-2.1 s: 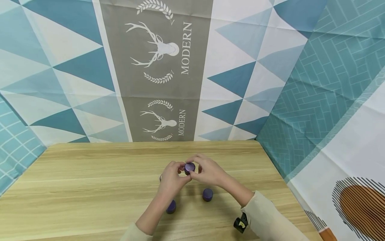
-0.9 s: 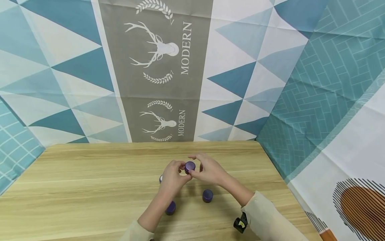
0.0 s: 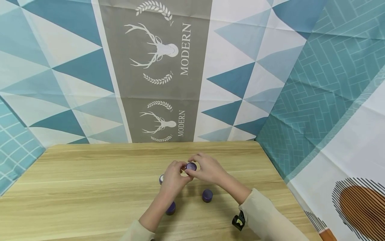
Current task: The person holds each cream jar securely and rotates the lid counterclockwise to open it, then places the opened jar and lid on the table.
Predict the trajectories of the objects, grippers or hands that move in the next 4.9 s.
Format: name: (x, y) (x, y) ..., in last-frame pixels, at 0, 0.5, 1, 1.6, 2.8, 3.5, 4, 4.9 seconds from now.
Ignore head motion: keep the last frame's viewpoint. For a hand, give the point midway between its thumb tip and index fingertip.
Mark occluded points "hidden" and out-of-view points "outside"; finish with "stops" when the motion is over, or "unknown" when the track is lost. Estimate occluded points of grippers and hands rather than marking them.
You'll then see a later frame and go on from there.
purple cream jar lid: (191, 167) (191, 168) (193, 167) (197, 166) (199, 170) (198, 172) (198, 174) (198, 175)
left hand: (187, 174) (187, 175) (186, 175) (185, 174) (185, 176) (185, 178) (186, 179) (185, 182)
right hand: (183, 168) (185, 171) (187, 171) (192, 168) (196, 172) (196, 174) (196, 176) (195, 177)

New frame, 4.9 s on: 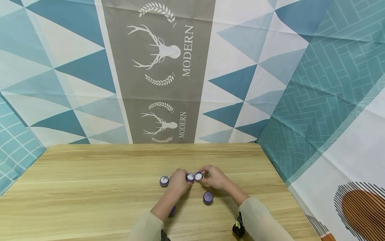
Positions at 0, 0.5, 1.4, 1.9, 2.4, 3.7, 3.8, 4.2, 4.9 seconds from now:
purple cream jar with lid: (208, 198) (208, 198) (208, 198) (208, 198) (207, 198) (202, 186) (202, 185) (200, 185) (200, 183)
left hand: (186, 184) (185, 184) (192, 188) (199, 201) (203, 206) (200, 194) (199, 193) (197, 190) (197, 189)
right hand: (196, 179) (197, 179) (204, 185) (209, 197) (209, 198) (198, 188) (198, 188) (196, 183) (196, 183)

